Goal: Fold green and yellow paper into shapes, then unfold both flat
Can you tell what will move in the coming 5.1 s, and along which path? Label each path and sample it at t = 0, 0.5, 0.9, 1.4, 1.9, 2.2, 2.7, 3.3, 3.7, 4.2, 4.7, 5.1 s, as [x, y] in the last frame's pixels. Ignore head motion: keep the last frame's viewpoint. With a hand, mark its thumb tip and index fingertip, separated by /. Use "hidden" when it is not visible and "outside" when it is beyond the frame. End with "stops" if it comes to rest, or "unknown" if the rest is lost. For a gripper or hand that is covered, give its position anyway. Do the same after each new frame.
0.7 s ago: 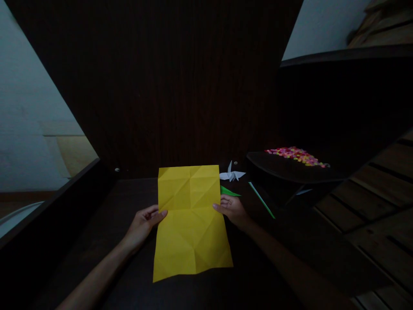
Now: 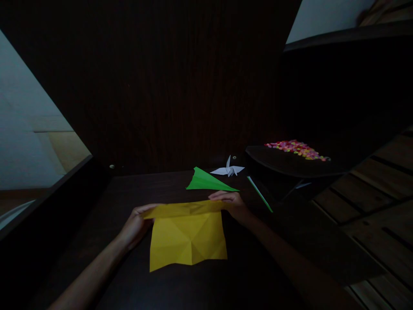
yellow paper sheet: [188, 230] [190, 232] [189, 232] [190, 233] [188, 237] [188, 236] [187, 232] [191, 239] [190, 241] [195, 244] [180, 230] [178, 218]
left hand: [160, 210]/[164, 206] [168, 215]/[172, 209] [190, 241]/[193, 212] [189, 245]/[190, 212] [178, 236]/[180, 208] [176, 236]/[178, 206] [173, 229]/[182, 216] [181, 268]/[193, 227] [181, 271]/[190, 221] [179, 274]/[194, 225] [169, 229]/[176, 215] [168, 211]/[170, 214]
right hand: [214, 202]/[211, 201] [218, 202]/[211, 207] [193, 239]/[186, 211] [189, 253]/[190, 211] [193, 254]/[196, 208] [196, 249]/[200, 205] [198, 232]/[200, 205] [208, 215]/[205, 217] [206, 216]/[203, 209] [204, 219]/[201, 215] [219, 195]/[207, 203] [213, 202]/[207, 201]

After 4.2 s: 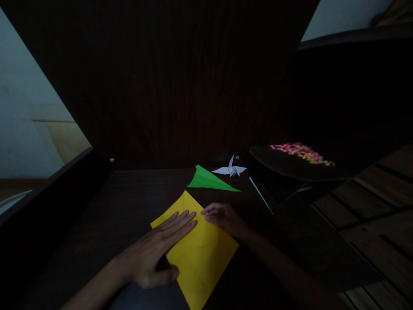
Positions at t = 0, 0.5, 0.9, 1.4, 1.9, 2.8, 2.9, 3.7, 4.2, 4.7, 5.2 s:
yellow paper sheet: [196, 244] [181, 228] [179, 216] [190, 232] [190, 235] [199, 253] [196, 257] [198, 263] [202, 258] [200, 229] [198, 241]
left hand: [177, 273]/[195, 224] [169, 227]/[177, 213] [169, 209]/[171, 212] [184, 227]/[184, 225] [178, 226]/[181, 225] [182, 252]/[189, 242] [183, 256]/[193, 240] [187, 258]/[196, 236] [184, 281]/[195, 229] [189, 258]/[186, 211] [186, 241]/[190, 221]
right hand: [205, 219]/[202, 215] [222, 195]/[209, 202] [215, 201]/[208, 200] [207, 216]/[205, 211] [209, 214]/[208, 213] [208, 221]/[203, 209] [206, 224]/[200, 215] [206, 237]/[191, 217] [213, 232]/[197, 209] [212, 208]/[205, 199] [207, 211]/[204, 217]

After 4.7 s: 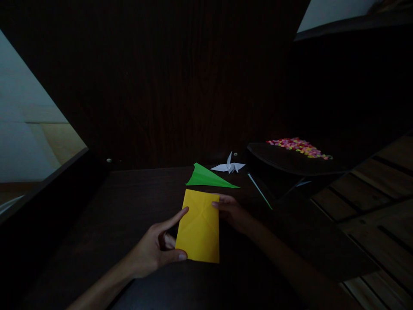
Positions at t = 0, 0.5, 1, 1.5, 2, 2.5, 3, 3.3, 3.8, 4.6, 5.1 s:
yellow paper sheet: [199, 226] [197, 239] [197, 236] [194, 223] [193, 224] [195, 225] [200, 233] [201, 232] [202, 232] [196, 215] [189, 220]
left hand: [189, 256]/[185, 210] [185, 238]/[189, 219] [188, 249]/[182, 206] [188, 249]/[172, 200] [188, 250]/[169, 192] [183, 239]/[169, 190] [182, 239]/[179, 204] [183, 241]/[185, 215] [183, 243]/[185, 228] [169, 220]/[166, 218] [171, 213]/[164, 199]
right hand: [211, 205]/[204, 197] [206, 209]/[203, 215] [207, 203]/[205, 215] [202, 222]/[197, 199] [202, 223]/[200, 191] [203, 218]/[202, 209] [205, 220]/[208, 221] [206, 221]/[207, 223] [206, 218]/[202, 215] [217, 205]/[211, 202] [213, 205]/[208, 200]

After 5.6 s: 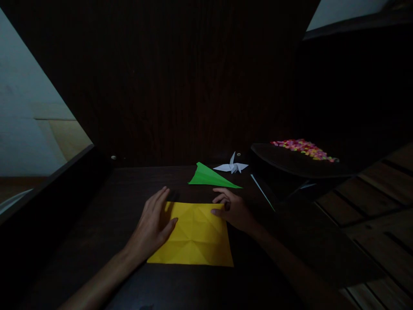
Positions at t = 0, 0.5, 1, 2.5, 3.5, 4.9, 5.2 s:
left hand: [175, 218]/[170, 191] [189, 251]/[198, 221] [190, 245]/[195, 213] [182, 244]/[192, 218] [182, 242]/[193, 218] [186, 247]/[200, 230] [186, 247]/[200, 229]
right hand: [213, 210]/[212, 192] [209, 213]/[201, 205] [196, 235]/[192, 209] [212, 217]/[212, 184] [205, 237]/[196, 222] [203, 217]/[193, 204] [200, 211]/[190, 200]

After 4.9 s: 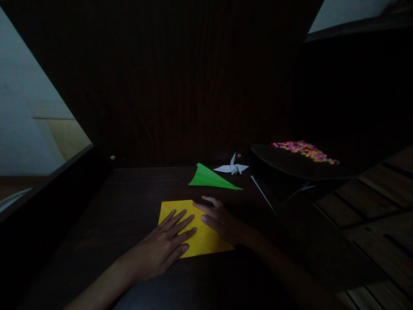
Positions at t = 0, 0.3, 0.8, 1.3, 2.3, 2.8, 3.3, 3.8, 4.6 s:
right hand: [203, 219]/[193, 205] [200, 213]/[190, 202] [202, 207]/[191, 201] [205, 209]/[191, 204] [210, 216]/[195, 210] [216, 221]/[202, 217] [226, 229]/[203, 212] [212, 218]/[202, 213] [199, 226]/[191, 207]

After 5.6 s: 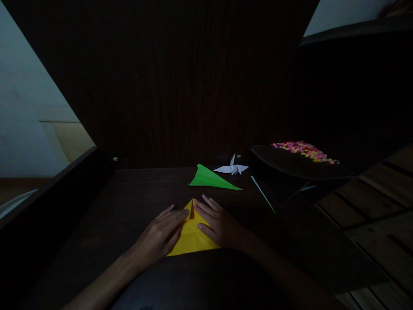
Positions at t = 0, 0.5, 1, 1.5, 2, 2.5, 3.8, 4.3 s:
left hand: [179, 228]/[191, 214] [182, 237]/[196, 229] [185, 240]/[198, 231] [185, 243]/[200, 232] [186, 240]/[197, 216] [188, 244]/[197, 216] [177, 253]/[189, 221] [179, 250]/[190, 221]
right hand: [200, 226]/[193, 206] [200, 226]/[193, 207] [200, 226]/[192, 207] [200, 229]/[191, 207] [198, 230]/[190, 209] [197, 233]/[190, 209] [196, 234]/[191, 208] [200, 231]/[195, 206]

